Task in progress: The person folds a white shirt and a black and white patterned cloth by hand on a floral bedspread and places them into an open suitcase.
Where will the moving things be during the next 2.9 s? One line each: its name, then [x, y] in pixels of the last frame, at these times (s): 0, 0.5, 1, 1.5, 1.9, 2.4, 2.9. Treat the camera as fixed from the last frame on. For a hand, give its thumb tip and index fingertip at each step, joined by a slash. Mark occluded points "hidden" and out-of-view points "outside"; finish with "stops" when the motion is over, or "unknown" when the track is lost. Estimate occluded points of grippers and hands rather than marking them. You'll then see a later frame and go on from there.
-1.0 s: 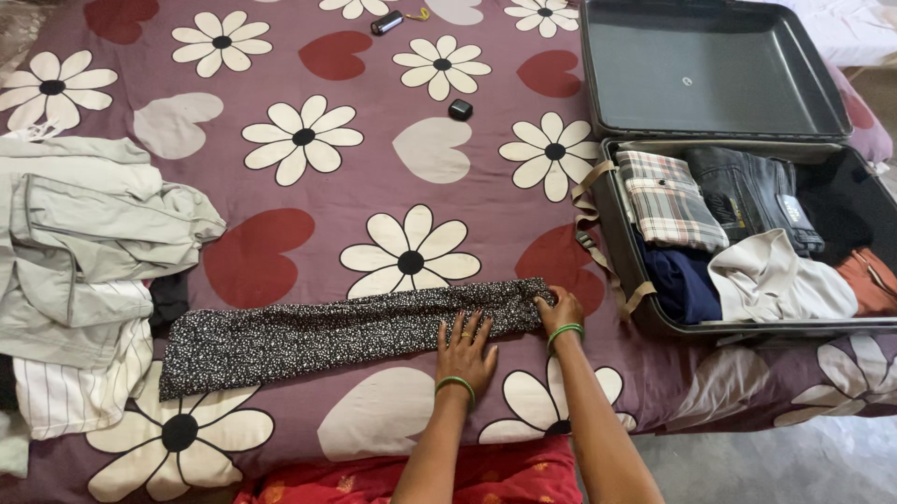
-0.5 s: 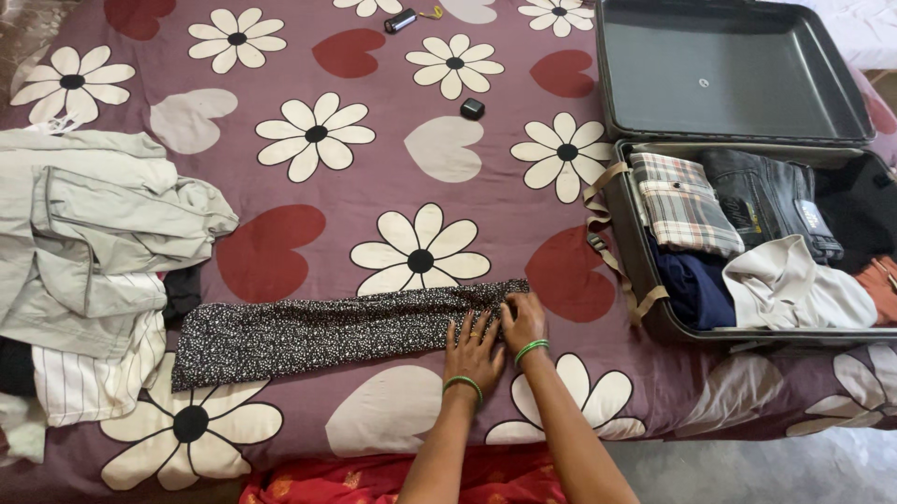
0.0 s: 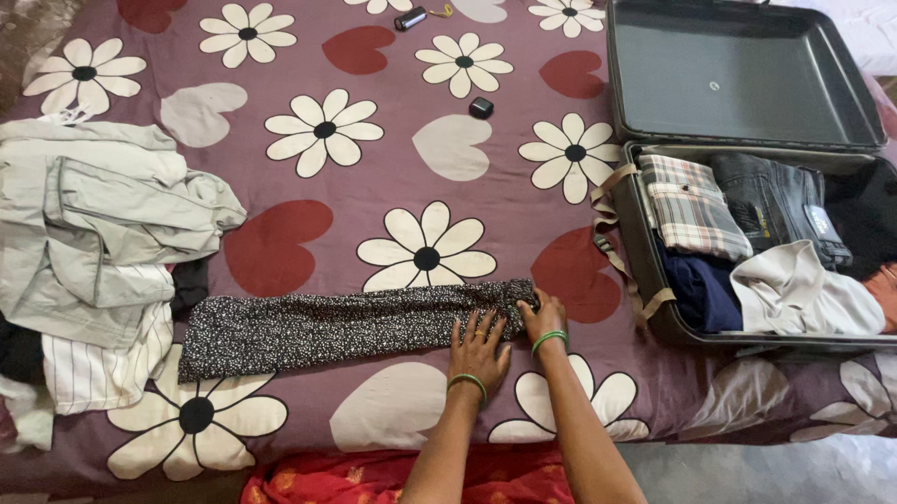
black and white patterned cloth: [355, 330] [346, 330] [344, 330] [343, 328] [334, 324] [328, 324] [368, 322]
left hand: [508, 348]/[500, 317] [494, 341]/[482, 310] [477, 338]/[477, 303] [479, 340]/[474, 305] [451, 340]/[444, 305] [445, 328]/[435, 297] [478, 338]/[477, 304]
right hand: [520, 302]/[537, 287] [498, 304]/[506, 291] [494, 302]/[487, 294] [488, 302]/[498, 289] [465, 303]/[464, 289] [470, 302]/[471, 287] [484, 318]/[499, 303]

